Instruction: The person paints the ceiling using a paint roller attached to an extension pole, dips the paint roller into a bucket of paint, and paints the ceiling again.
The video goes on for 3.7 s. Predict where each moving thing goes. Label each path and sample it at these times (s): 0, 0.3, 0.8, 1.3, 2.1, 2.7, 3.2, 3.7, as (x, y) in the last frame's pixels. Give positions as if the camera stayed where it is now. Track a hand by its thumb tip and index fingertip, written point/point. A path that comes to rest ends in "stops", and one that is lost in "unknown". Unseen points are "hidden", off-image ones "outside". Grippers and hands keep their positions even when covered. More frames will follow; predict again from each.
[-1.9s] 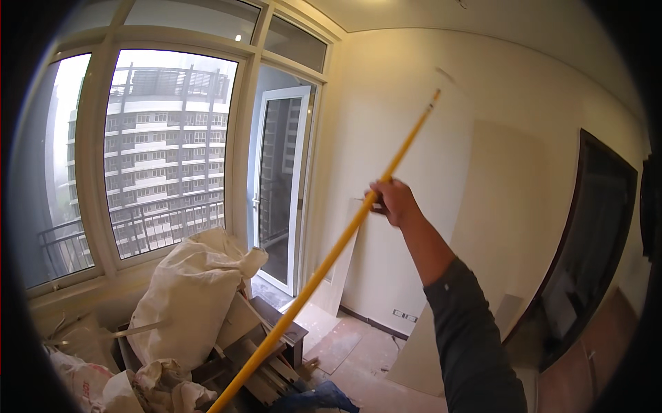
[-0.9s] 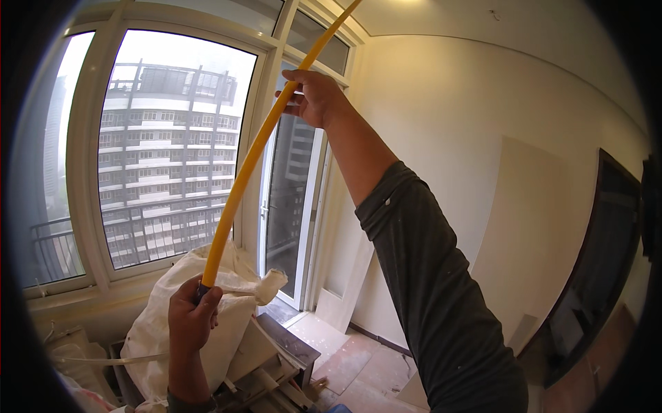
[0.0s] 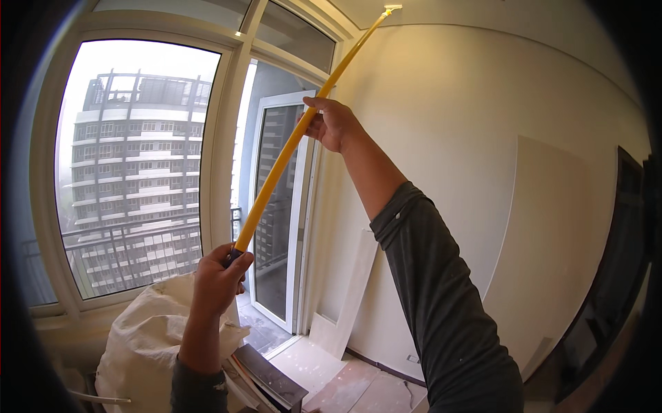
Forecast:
paint roller on yellow extension pole: (301, 128) (323, 139) (322, 142) (242, 121) (53, 123) (111, 103) (253, 97) (312, 124)
left hand: (249, 252)/(247, 252) (287, 227)/(282, 232) (286, 232)/(283, 235) (183, 297)/(188, 292) unknown
right hand: (307, 95)/(308, 100) (327, 108)/(327, 113) (319, 118)/(321, 121) (206, 137)/(221, 138) unknown

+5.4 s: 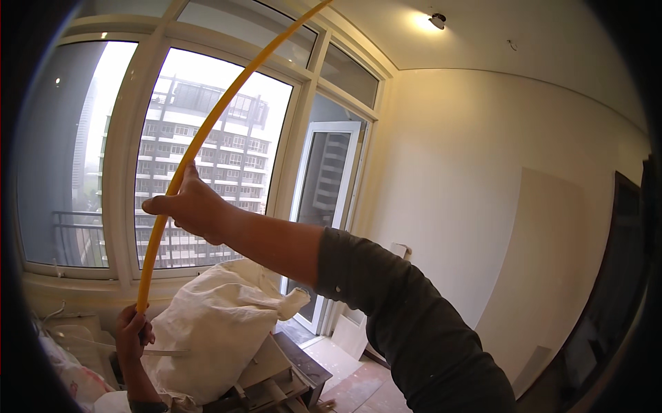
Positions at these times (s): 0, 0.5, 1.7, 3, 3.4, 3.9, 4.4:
paint roller on yellow extension pole: (204, 131) (250, 128) (383, 163) (307, 147) (234, 135) (254, 135) (328, 144)
left hand: (140, 309)/(146, 303) (168, 288)/(174, 283) (347, 219)/(345, 222) (233, 278)/(237, 275) (162, 308)/(169, 302) (172, 299)/(178, 294) (250, 264)/(254, 260)
right hand: (147, 204)/(190, 166) (200, 176)/(223, 158) (376, 152)/(376, 154) (263, 170)/(282, 169) (160, 196)/(214, 176) (196, 168)/(230, 164) (302, 155)/(308, 159)

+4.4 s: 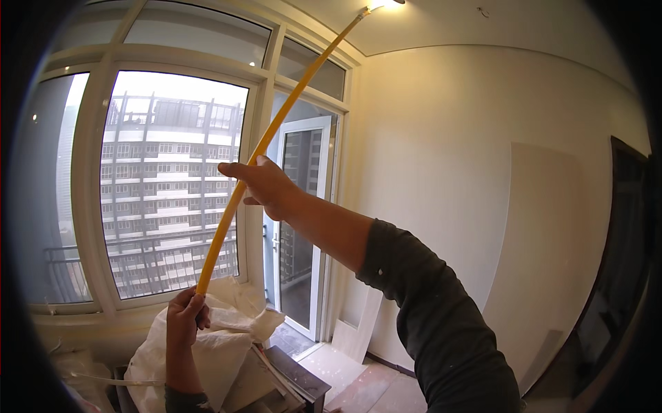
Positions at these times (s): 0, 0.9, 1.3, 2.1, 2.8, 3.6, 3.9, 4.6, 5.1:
paint roller on yellow extension pole: (264, 144) (358, 154) (360, 161) (449, 408) hidden hidden hidden hidden hidden
left hand: (199, 291)/(205, 285) (321, 224)/(321, 226) (322, 240)/(320, 241) outside outside unknown
right hand: (220, 163)/(244, 165) (347, 140)/(350, 146) (356, 147)/(355, 154) (507, 359)/(509, 360) unknown

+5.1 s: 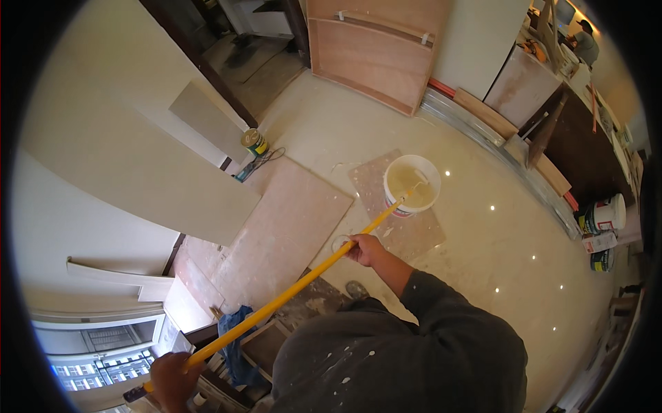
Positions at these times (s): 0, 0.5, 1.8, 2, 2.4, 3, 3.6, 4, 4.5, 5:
paint roller on yellow extension pole: (323, 266) (317, 283) (223, 311) (167, 311) (73, 362) hidden hidden hidden hidden hidden
left hand: (202, 367)/(187, 359) (207, 385)/(193, 378) outside outside outside outside outside/(107, 411) (80, 382)/(79, 379) (69, 368)/(69, 365) (110, 410)/(106, 408)
right hand: (349, 233)/(347, 235) (344, 248)/(341, 250) (215, 292)/(214, 284) (142, 334)/(137, 322) unknown

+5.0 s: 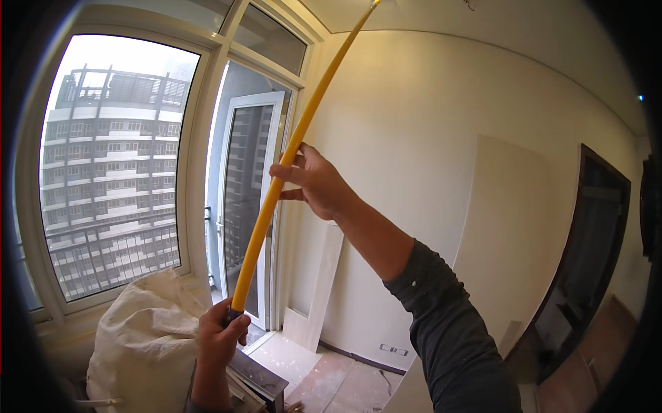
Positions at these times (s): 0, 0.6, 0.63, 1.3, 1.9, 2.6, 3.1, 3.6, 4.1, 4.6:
paint roller on yellow extension pole: (293, 148) (228, 156) (228, 154) (313, 144) (342, 144) (291, 146) (294, 152) (335, 148) (365, 148) (367, 151)
left hand: (246, 314)/(242, 296) (193, 359)/(189, 333) (193, 358)/(189, 332) (271, 267)/(264, 255) (315, 222)/(309, 219) (240, 325)/(235, 308) (241, 373)/(234, 347) (286, 323)/(278, 302) (338, 244)/(329, 238) (341, 251)/(334, 245)
right hand: (274, 161)/(280, 152) (205, 180)/(228, 149) (205, 177)/(227, 148) (307, 132)/(305, 132) (337, 125)/(336, 127) (271, 175)/(278, 153) (269, 197)/(282, 160) (325, 153)/(322, 144) (358, 127)/(356, 130) (360, 136)/(360, 137)

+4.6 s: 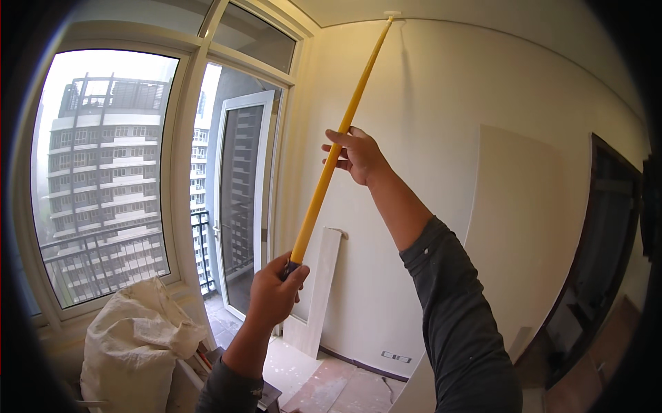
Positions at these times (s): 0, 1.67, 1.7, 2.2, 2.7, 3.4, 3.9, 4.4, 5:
paint roller on yellow extension pole: (337, 146) (340, 149) (344, 147) (358, 139) (305, 148) (119, 238) (31, 239) hidden (49, 154)
left hand: (306, 267)/(302, 259) (299, 301)/(293, 285) (304, 293)/(298, 279) (328, 254)/(323, 246) (265, 356)/(264, 330) outside unknown
right hand: (329, 128)/(333, 130) (332, 124)/(332, 128) (336, 122)/(336, 128) (350, 114)/(352, 122) (286, 143)/(307, 137) (69, 330)/(153, 242) unknown

